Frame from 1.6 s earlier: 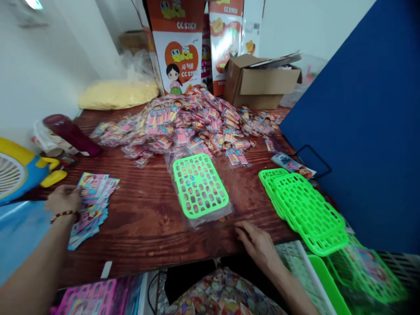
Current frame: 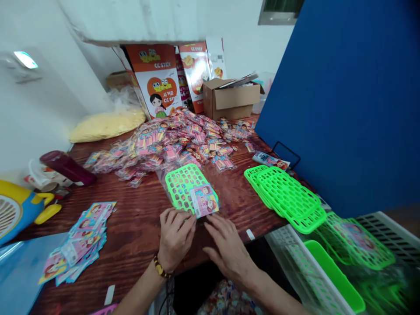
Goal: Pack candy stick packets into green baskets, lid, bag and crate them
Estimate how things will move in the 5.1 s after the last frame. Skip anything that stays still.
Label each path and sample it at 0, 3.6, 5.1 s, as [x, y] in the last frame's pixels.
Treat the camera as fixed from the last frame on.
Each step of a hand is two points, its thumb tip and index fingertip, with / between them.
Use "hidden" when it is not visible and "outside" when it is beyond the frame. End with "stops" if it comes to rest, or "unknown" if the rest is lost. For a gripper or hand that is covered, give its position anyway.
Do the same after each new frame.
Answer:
bagged green lidded basket: [190, 189] [376, 233] [376, 233]
open green basket with handles: hidden [336, 273] [359, 293]
stack of nested green baskets: [335, 276] [335, 276] [352, 286]
left hand: [193, 222]/[198, 219] [289, 293]/[288, 278] [342, 272]/[336, 267]
right hand: [208, 242]/[206, 223] [381, 266]/[382, 267] [333, 267]/[341, 273]

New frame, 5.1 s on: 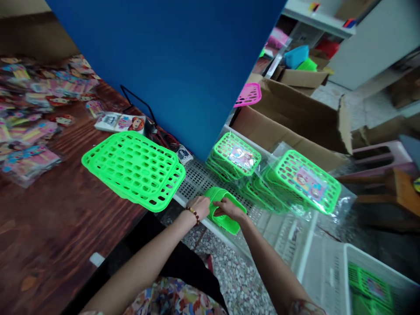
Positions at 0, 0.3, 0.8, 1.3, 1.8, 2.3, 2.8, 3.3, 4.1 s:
open green basket with handles: [227, 211] [228, 209] [226, 202] [225, 200] [226, 198] stops
stack of nested green baskets: [222, 211] [221, 207] [217, 200] [216, 199] [217, 197] [217, 199] stops
left hand: [215, 206]/[214, 201] [218, 208]/[216, 203] [215, 205]/[212, 199] [212, 197]/[215, 194] [213, 197]/[219, 193] [213, 197]/[216, 187] [210, 190]/[208, 184] [210, 192]/[208, 187] [204, 193]/[200, 189]
right hand: [213, 202]/[219, 201] [215, 206]/[220, 209] [217, 210]/[217, 215] [216, 209]/[214, 213] [213, 206]/[213, 212] [218, 207]/[217, 213] [224, 206]/[221, 207] [209, 202]/[208, 202] [207, 203]/[206, 205]

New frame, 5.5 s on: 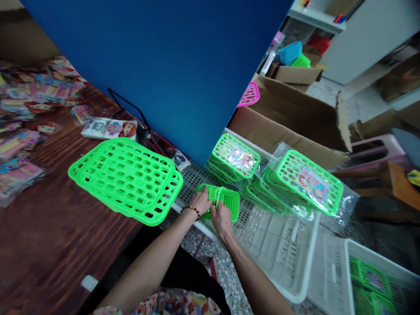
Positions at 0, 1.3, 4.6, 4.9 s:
right hand: [214, 206]/[213, 207] [240, 204]/[239, 202] outside outside

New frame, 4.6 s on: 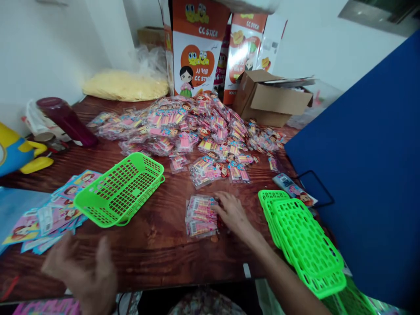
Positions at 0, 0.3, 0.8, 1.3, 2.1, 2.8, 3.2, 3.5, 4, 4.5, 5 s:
bunch of candy stick packets: [201, 217] [206, 217] [210, 219] [209, 218] [215, 257] [206, 249] [206, 245] [207, 238] [209, 241] [208, 226] [205, 232]
candy stick packet with cartoon girl: hidden hidden [218, 194] [215, 198] [209, 208] [210, 206] [211, 207] [213, 206] [215, 208] hidden hidden
left hand: [113, 233]/[85, 223] [188, 219]/[187, 208] [190, 209]/[189, 210] [188, 222]/[191, 224] [185, 201]/[184, 197] [199, 246]/[199, 248] [191, 193]/[191, 194] [187, 201]/[188, 202] [199, 197]/[196, 198] [198, 218]/[196, 224] [208, 239]/[201, 216]
right hand: [210, 208]/[211, 196] [206, 206]/[207, 199] [221, 201]/[222, 195] [211, 231]/[207, 216] [220, 255]/[219, 254] [214, 250]/[213, 248] [212, 253]/[208, 235] [211, 239]/[211, 238] [216, 246]/[212, 240] [212, 230]/[211, 215] [217, 239]/[212, 228]

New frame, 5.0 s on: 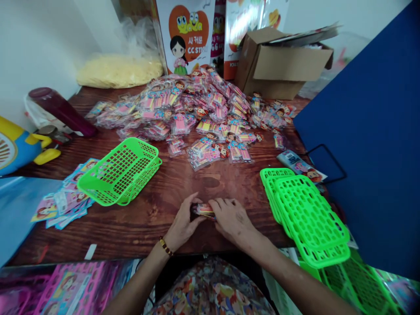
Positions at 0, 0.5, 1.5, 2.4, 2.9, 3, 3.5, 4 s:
yellow candy stick packet: hidden hidden [208, 127] [207, 133] [197, 160] [196, 160] [198, 155] [193, 158]
left hand: [206, 216]/[199, 195] [195, 216]/[197, 188] [193, 212]/[197, 207] stops
right hand: [215, 216]/[210, 206] [202, 211]/[199, 207] [204, 149]/[198, 141] [208, 145]/[208, 140] [202, 166]/[203, 160] [203, 163]/[203, 158] [200, 161]/[199, 154] [200, 163]/[199, 156]

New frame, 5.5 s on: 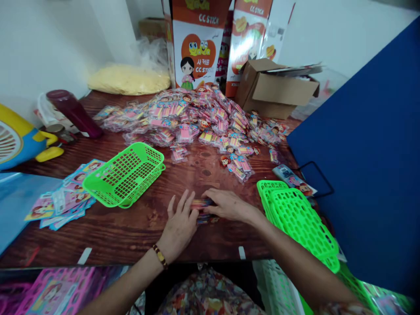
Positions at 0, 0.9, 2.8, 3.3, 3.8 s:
bunch of candy stick packets: [204, 211] [204, 217] [201, 223] stops
pink candy stick packet: [240, 169] [216, 180] hidden hidden hidden
pink candy stick packet: hidden [247, 150] [247, 147] [245, 151] [216, 157]
left hand: [196, 220]/[196, 215] [191, 227]/[202, 210] [178, 231]/[194, 216] unknown
right hand: [205, 209]/[202, 203] [219, 178]/[219, 176] [250, 155]/[244, 144] [246, 160]/[246, 155] [219, 175]/[218, 170]

